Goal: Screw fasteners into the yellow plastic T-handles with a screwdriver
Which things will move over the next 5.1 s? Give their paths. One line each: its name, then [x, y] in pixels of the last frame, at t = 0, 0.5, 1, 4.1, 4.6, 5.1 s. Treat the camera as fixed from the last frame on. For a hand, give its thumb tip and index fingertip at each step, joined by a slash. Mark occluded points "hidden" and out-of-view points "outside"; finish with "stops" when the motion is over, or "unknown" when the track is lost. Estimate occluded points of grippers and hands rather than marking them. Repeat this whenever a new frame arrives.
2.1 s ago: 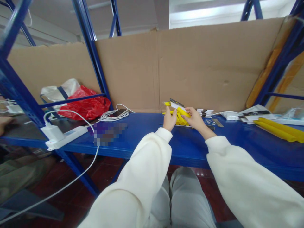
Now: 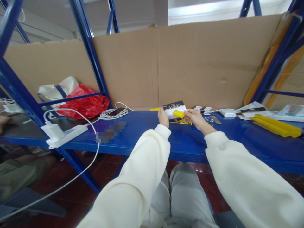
yellow plastic T-handle: [173, 112] [173, 112] [175, 111] [173, 123] [165, 124] [160, 125]
black and white packaging sleeve: [175, 109] [175, 109] [180, 106] [225, 111] [231, 112] [231, 112]
left hand: [161, 107]/[166, 107] [162, 108]/[166, 106] [169, 106]/[169, 104] [174, 113]/[171, 109] [167, 112]/[169, 113] [166, 114]/[165, 116]
right hand: [179, 109]/[184, 113] [180, 108]/[185, 113] [185, 102]/[190, 110] [217, 114]/[216, 114] [190, 124]/[191, 124] [199, 122]/[197, 118]

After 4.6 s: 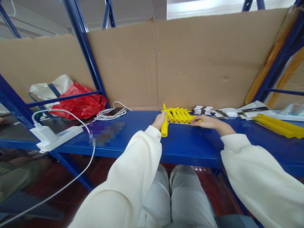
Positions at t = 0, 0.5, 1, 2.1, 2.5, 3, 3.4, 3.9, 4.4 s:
yellow plastic T-handle: [165, 124] [159, 126] stops
long screwdriver with black and yellow handle: [191, 124] [193, 120] [195, 115] stops
left hand: [167, 111]/[168, 113] [165, 114]/[165, 116] [163, 117]/[166, 118] stops
right hand: [191, 124]/[192, 124] [200, 122]/[198, 118] [208, 114]/[205, 111] [210, 112]/[208, 111] [210, 113]/[208, 112] [211, 112]/[208, 112] [210, 113]/[208, 111] [210, 113]/[208, 111] [209, 111]/[212, 107]

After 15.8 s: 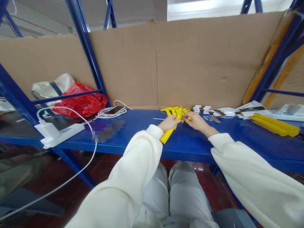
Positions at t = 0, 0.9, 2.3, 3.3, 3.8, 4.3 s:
right hand: [182, 118]/[182, 120] [185, 117]/[187, 117] [209, 118]/[207, 119] [206, 118]/[203, 118] [205, 118]/[204, 119] [207, 119]/[208, 119]

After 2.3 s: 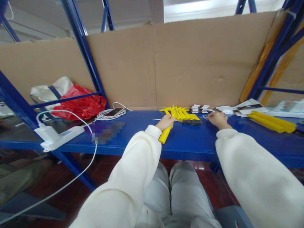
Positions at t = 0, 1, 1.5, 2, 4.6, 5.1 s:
yellow plastic T-handle: [168, 129] [168, 129] [168, 128] [168, 129] [156, 121] [158, 123]
left hand: [174, 119]/[174, 122] [175, 120]/[174, 123] [176, 121]/[175, 123] [175, 121]/[175, 124] [159, 116]/[156, 108] [160, 121]/[161, 111]

